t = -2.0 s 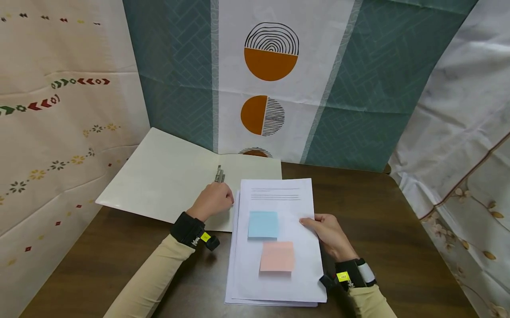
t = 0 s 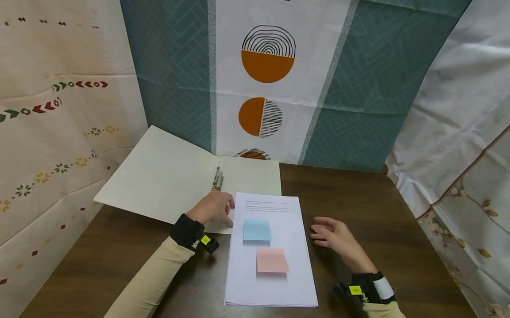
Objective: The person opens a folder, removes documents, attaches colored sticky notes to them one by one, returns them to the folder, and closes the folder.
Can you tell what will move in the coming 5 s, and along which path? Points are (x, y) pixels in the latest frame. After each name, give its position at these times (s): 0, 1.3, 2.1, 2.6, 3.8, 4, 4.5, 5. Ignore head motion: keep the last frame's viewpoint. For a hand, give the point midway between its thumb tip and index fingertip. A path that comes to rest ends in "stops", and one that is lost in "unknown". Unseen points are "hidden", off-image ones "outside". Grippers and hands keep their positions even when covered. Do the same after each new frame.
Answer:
white documents with sticky notes: (270, 246) (272, 245) (276, 240) (286, 227) (284, 199) (284, 199) (287, 198) (288, 197)
left hand: (231, 218) (231, 219) (230, 219) (231, 218) (232, 217) (232, 212) (207, 194) (190, 187)
right hand: (311, 223) (294, 218) (294, 219) (306, 210) (307, 185) (306, 184) (310, 183) (311, 182)

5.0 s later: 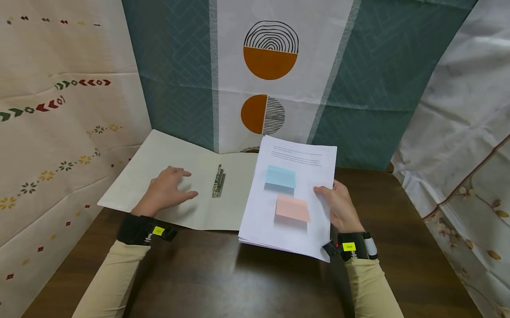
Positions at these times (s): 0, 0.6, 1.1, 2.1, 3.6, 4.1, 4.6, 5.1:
white documents with sticky notes: (291, 196) (293, 195) (294, 195) (294, 195) (297, 197) (296, 200) (295, 204) (292, 209)
cream folder with metal clip: (205, 184) (206, 185) (209, 187) (221, 190) (237, 200) (239, 204) stops
left hand: (192, 185) (202, 209) (205, 210) (217, 214) (232, 225) (233, 228) (235, 231) (235, 232)
right hand: (314, 181) (316, 180) (317, 180) (317, 181) (318, 182) (318, 186) (315, 189) (311, 194)

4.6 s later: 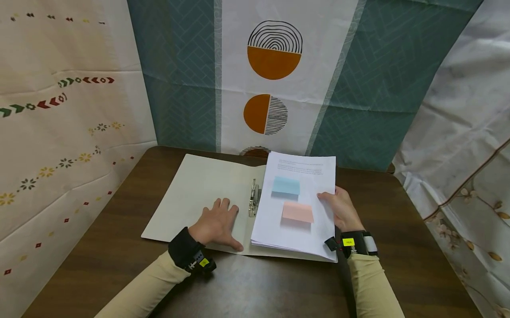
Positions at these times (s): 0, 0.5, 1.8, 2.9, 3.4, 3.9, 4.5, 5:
white documents with sticky notes: (297, 204) (294, 208) (288, 214) stops
right hand: (317, 189) (313, 194) (315, 196) (323, 186) (321, 184) (318, 182) (316, 183) (303, 196)

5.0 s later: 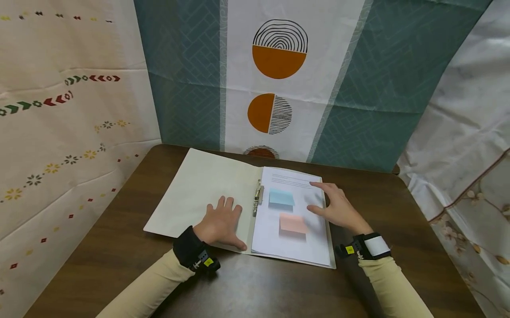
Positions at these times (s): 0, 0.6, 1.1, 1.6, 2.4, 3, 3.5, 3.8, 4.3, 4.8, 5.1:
right hand: (307, 196) (283, 237) (280, 248) (281, 249) (280, 249) (276, 246) (261, 206) (258, 183) (254, 184) (252, 188) (253, 190)

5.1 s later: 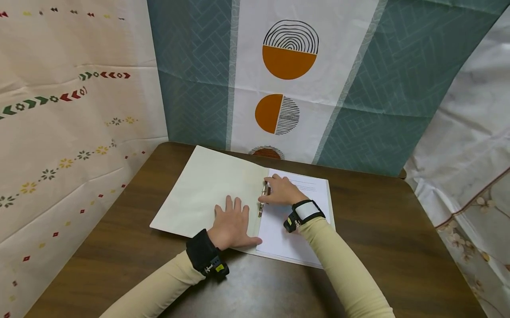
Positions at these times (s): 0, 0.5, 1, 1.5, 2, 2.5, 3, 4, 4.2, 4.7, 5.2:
right hand: (259, 190) (259, 187) (262, 183) (259, 184) (261, 187) (260, 194) (258, 204) (256, 212) stops

